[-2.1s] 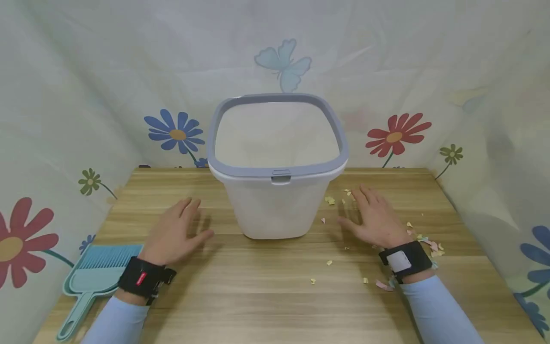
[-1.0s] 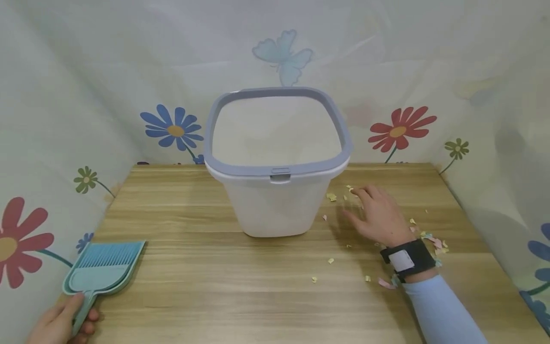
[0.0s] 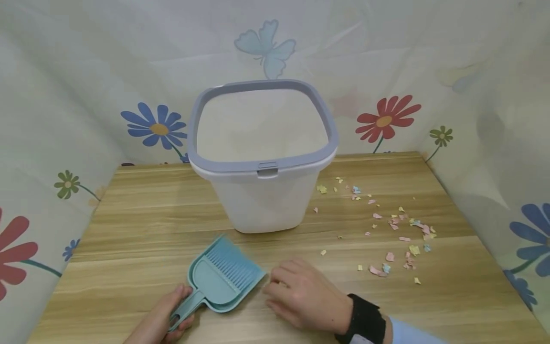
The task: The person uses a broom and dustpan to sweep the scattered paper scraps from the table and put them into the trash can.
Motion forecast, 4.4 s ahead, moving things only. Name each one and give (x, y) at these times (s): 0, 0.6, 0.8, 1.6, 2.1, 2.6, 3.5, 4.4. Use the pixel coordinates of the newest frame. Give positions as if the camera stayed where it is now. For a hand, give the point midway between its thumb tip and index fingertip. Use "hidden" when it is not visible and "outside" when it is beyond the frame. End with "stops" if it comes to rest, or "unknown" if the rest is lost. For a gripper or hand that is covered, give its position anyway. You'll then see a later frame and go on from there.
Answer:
teal dustpan: (221, 279) (261, 273) (262, 271) (267, 271) (270, 269) (277, 267) stops
small teal hand broom: (222, 275) (262, 272) (263, 270) (292, 246) (336, 234) (334, 199) (371, 213) (336, 222)
left hand: (199, 287) (233, 280) (231, 281) (251, 282) (253, 277) (259, 275) (261, 273) (261, 270)
right hand: (271, 293) (224, 310) (223, 308) (296, 241) (348, 212) (342, 201) (378, 205) (340, 220)

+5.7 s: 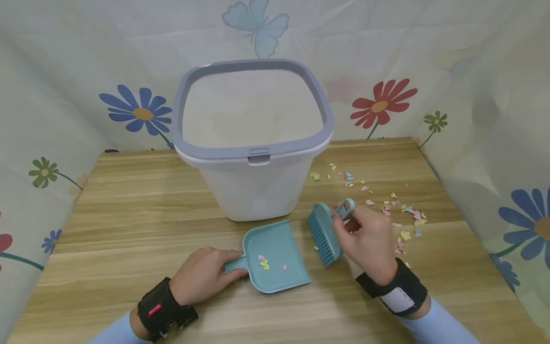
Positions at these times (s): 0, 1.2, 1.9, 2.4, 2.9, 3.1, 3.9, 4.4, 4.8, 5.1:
teal dustpan: (272, 258) (273, 261) (271, 261) (272, 260) (275, 266) (271, 261) (269, 262) (269, 261) (251, 266) (218, 261)
small teal hand broom: (327, 230) (371, 229) (318, 236) (320, 228) (324, 223) (333, 222) (350, 228) (310, 240) (334, 227) (340, 230)
pink and yellow paper scraps: (265, 263) (266, 265) (265, 264) (264, 261) (266, 266) (263, 262) (262, 263) (264, 260) (248, 265) (217, 259)
left hand: (254, 261) (254, 262) (253, 261) (252, 261) (254, 264) (251, 261) (250, 260) (250, 260) (230, 264) (197, 262)
right hand: (340, 210) (382, 217) (328, 217) (340, 209) (344, 205) (350, 205) (361, 215) (330, 219) (354, 209) (361, 212)

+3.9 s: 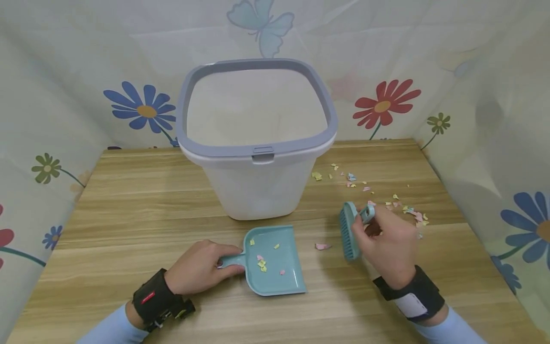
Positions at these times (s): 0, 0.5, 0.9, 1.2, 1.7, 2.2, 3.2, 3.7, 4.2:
teal dustpan: (271, 261) (270, 260) (253, 265) (219, 260) (142, 210) (99, 97) (226, 70) (223, 50) (182, 118)
small teal hand broom: (352, 228) (313, 239) (336, 227) (342, 230) (346, 237) stops
pink and yellow paper scraps: (264, 262) (265, 259) (249, 264) (218, 258) (141, 210) (95, 105) (217, 104) hidden hidden
left hand: (252, 259) (252, 259) (231, 263) (199, 260) (114, 216) (64, 121) (192, 87) (188, 83) (141, 152)
right hand: (363, 215) (333, 219) (357, 210) (364, 212) (369, 218) (370, 214) (364, 212) stops

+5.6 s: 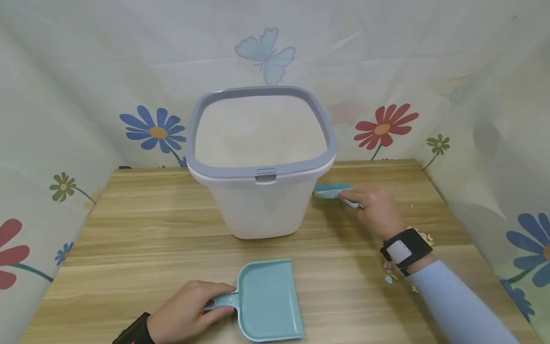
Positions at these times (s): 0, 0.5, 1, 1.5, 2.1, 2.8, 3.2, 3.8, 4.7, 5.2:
teal dustpan: (266, 300) (262, 290) (267, 283) (278, 280) (279, 278) (268, 281) (232, 279) (167, 244) (125, 104) (114, 91)
small teal hand broom: (334, 193) (335, 225) (343, 229) (355, 228) (322, 250) (330, 251) (342, 255) (356, 261) stops
mostly yellow paper scraps: (325, 196) (325, 196) (325, 196) (325, 196) (311, 255) (247, 284) (211, 283) (144, 251) (127, 137) (130, 123)
left hand: (243, 297) (241, 288) (248, 289) (255, 296) (253, 294) (247, 289) (211, 284) (139, 254) (99, 128) (89, 109)
right hand: (350, 198) (361, 234) (360, 227) (363, 218) (327, 240) (344, 229) (358, 232) (373, 235) stops

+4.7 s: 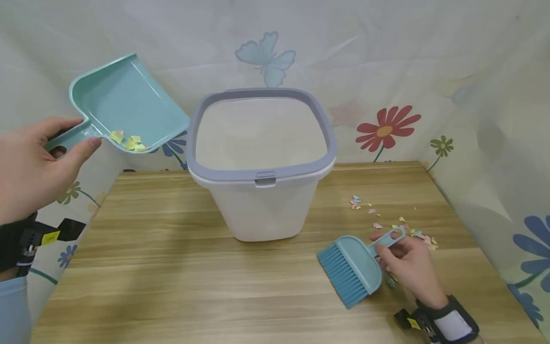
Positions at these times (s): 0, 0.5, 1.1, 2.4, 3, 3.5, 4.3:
teal dustpan: (125, 108) (115, 95) (201, 90) (162, 118) (162, 227) (199, 266) (259, 291)
small teal hand broom: (356, 268) (356, 267) (355, 267) (354, 268) (352, 264) (352, 264) (366, 228)
mostly yellow paper scraps: (129, 141) (132, 127) (202, 129) hidden hidden hidden hidden
left hand: (99, 132) (90, 113) (172, 113) (133, 154) (127, 239) (167, 270) (235, 283)
right hand: (375, 239) (374, 239) (374, 239) (374, 243) (372, 239) (372, 239) (388, 210)

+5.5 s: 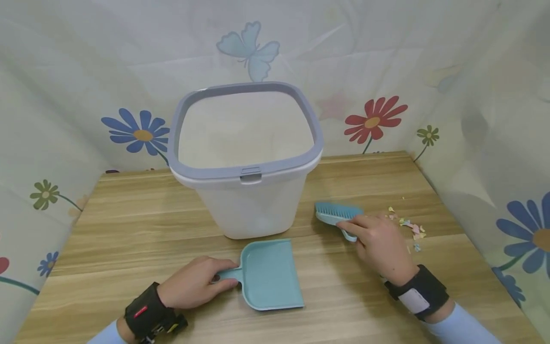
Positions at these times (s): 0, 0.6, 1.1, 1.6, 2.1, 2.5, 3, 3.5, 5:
small teal hand broom: (339, 216) (352, 208) (361, 204) (322, 250) (338, 226) (362, 221) (322, 242) (301, 254) (313, 245)
blue and pink paper scraps: (346, 195) (346, 195) (346, 195) (346, 195) (346, 195) (346, 195) (314, 256) (283, 264) (278, 266)
left hand: (246, 274) (248, 282) (248, 287) stops
right hand: (350, 225) (364, 210) (367, 201) (324, 263) (354, 220) (368, 207) (326, 231) (312, 230) (328, 224)

